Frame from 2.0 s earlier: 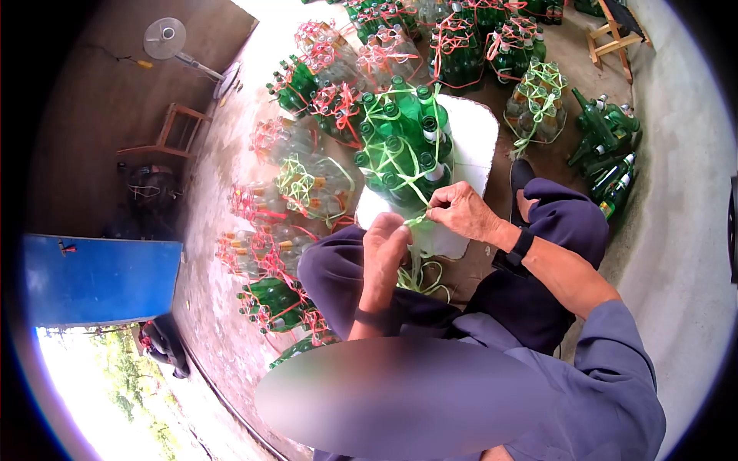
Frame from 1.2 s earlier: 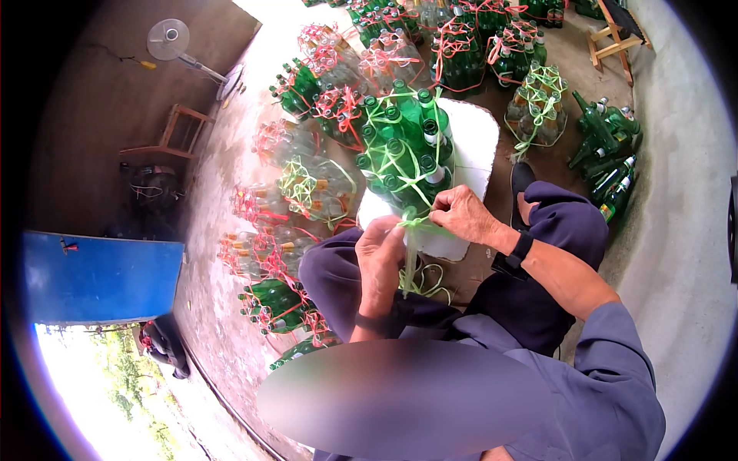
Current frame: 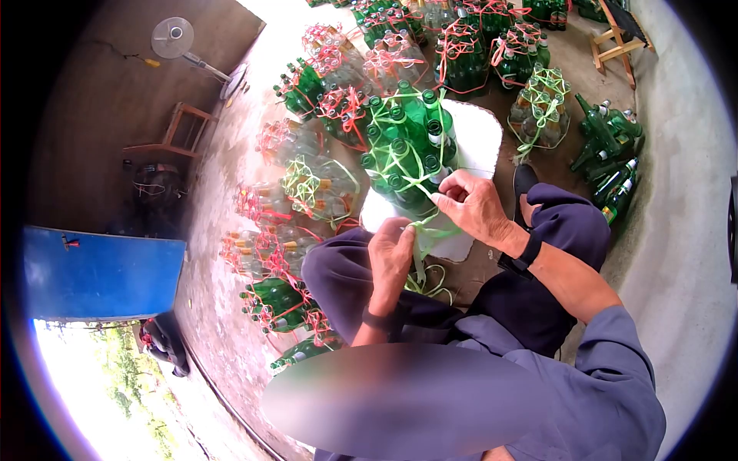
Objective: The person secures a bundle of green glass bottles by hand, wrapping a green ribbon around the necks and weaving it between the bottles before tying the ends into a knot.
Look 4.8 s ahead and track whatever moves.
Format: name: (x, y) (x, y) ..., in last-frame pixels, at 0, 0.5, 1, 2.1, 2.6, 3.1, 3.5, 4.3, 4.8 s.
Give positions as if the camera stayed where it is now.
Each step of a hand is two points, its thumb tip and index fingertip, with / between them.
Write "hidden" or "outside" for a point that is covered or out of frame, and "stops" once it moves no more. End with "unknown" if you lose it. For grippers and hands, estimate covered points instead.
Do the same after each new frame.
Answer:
light green plastic ribbon: (423, 222) (419, 222) (420, 224) (423, 229) (429, 236) (432, 240) (416, 251) (413, 272) (440, 262)
left hand: (410, 224)/(410, 220) (416, 223)/(418, 218) (406, 223)/(407, 220) (397, 237)/(399, 231) (406, 237)/(404, 229) (403, 258)/(401, 246) (401, 260)/(406, 253) (423, 267)/(428, 265) (452, 284)/(460, 288)
right hand: (435, 195)/(443, 196) (425, 221)/(423, 217) (430, 215)/(434, 218) (458, 212)/(439, 198) (456, 207)/(461, 225) (484, 229)/(482, 237) (487, 234)/(491, 219) (395, 332)/(375, 308) (418, 214)/(423, 196)

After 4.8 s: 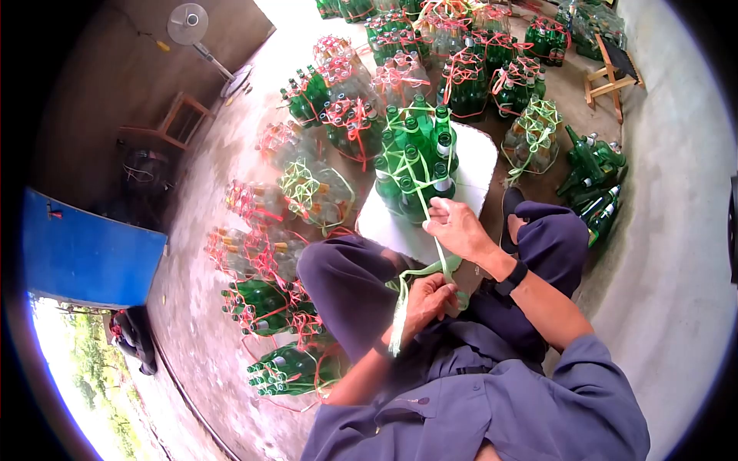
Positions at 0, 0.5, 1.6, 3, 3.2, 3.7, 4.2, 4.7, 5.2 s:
light green plastic ribbon: (443, 262) (459, 252) (452, 200) (473, 203) (482, 211) (507, 202) (515, 193) (454, 184) (449, 186)
left hand: (453, 282)/(460, 287) (447, 279)/(447, 259) (417, 177)/(429, 149) (442, 186)/(437, 162) (439, 185)/(436, 163) (441, 183)/(436, 163) (439, 181)/(437, 166) (442, 181)/(436, 164) (435, 182)/(436, 164)
right hand: (425, 214)/(429, 200) (444, 191)/(442, 203) (462, 206)/(461, 223) (491, 213)/(490, 231) (505, 225)/(504, 244) (549, 213)/(553, 227) (554, 208)/(558, 195) (446, 192)/(456, 187) (453, 192)/(463, 199)

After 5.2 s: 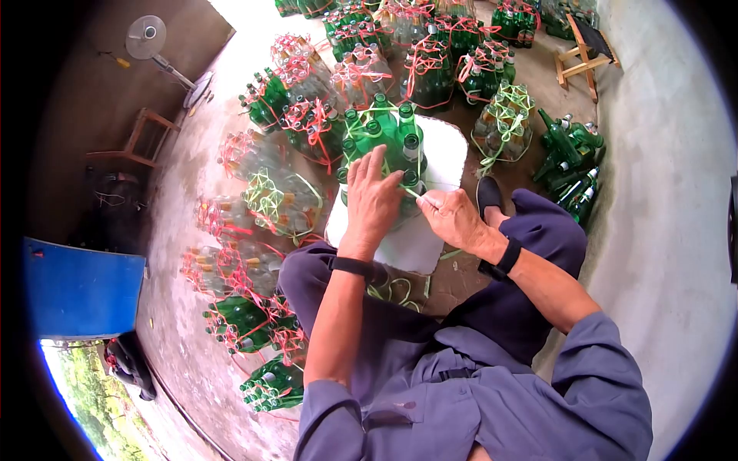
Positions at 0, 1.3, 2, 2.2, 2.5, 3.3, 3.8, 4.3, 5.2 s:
light green plastic ribbon: (415, 195) (415, 163) (412, 161) (411, 162) (409, 163) (391, 162) (396, 162) (413, 164) (418, 156)
left hand: (399, 190)/(400, 170) (396, 183)/(396, 145) (397, 170)/(411, 150) (398, 171)/(411, 148) (390, 166)/(402, 148) (361, 148)/(366, 142) (369, 154)/(372, 143) (423, 172)/(406, 139) (425, 169)/(404, 135)
right hand: (419, 200)/(431, 207) (424, 154)/(431, 160) (416, 171)/(416, 174) (411, 168)/(412, 173) (409, 166)/(413, 173) (411, 163)/(412, 169) (419, 166)/(434, 173) (425, 165)/(429, 170) (429, 157)/(434, 160)

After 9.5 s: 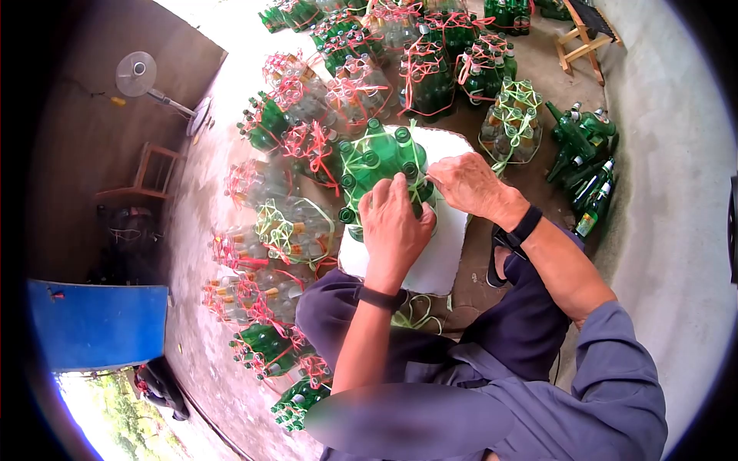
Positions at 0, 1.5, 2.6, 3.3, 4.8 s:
light green plastic ribbon: (420, 183) (421, 179) (424, 177) (417, 169) (398, 168)
left hand: (424, 203)/(400, 171) (420, 202)/(400, 160) (418, 204)/(415, 162) (416, 202)/(404, 160) (417, 199)/(394, 166)
right hand: (436, 176)/(442, 177) (438, 179)/(444, 178) (437, 174)/(449, 174) (438, 168)/(440, 163) (399, 151)/(404, 144)

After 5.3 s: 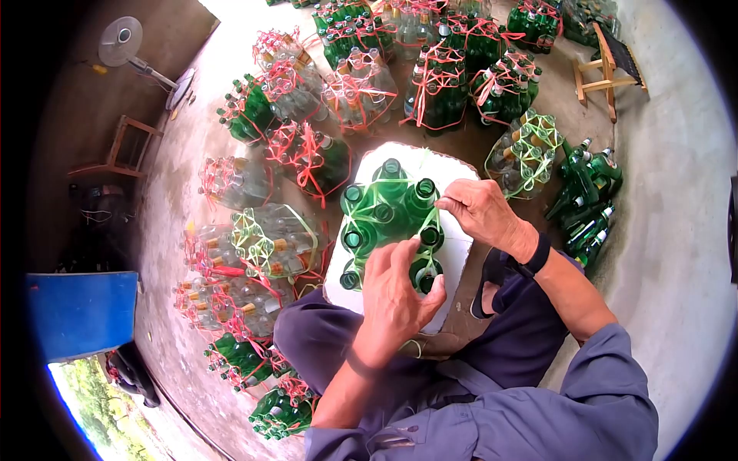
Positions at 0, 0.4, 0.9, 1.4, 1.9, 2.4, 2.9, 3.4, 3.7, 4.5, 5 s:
light green plastic ribbon: (430, 216) (432, 213) (430, 212) (434, 213) (431, 214) (427, 218) (418, 224) (410, 221) (407, 220) (412, 224) (405, 219)
left hand: (434, 277)/(416, 236) (432, 276)/(414, 233) (443, 250)/(419, 193) (438, 248)/(417, 192) (433, 244)/(414, 193) (411, 239)/(420, 221) (400, 230)/(399, 221) (383, 217)/(381, 212) (374, 214)/(374, 207) (385, 228)/(387, 224) (367, 208)/(367, 203)
right hand: (440, 201)/(456, 201) (430, 207)/(440, 210) (432, 211)/(431, 213) (424, 211)/(439, 217) (425, 214)/(431, 217) (433, 214)/(434, 218) (437, 216)/(442, 221) (439, 218)/(445, 222) (439, 219)/(447, 223) stops

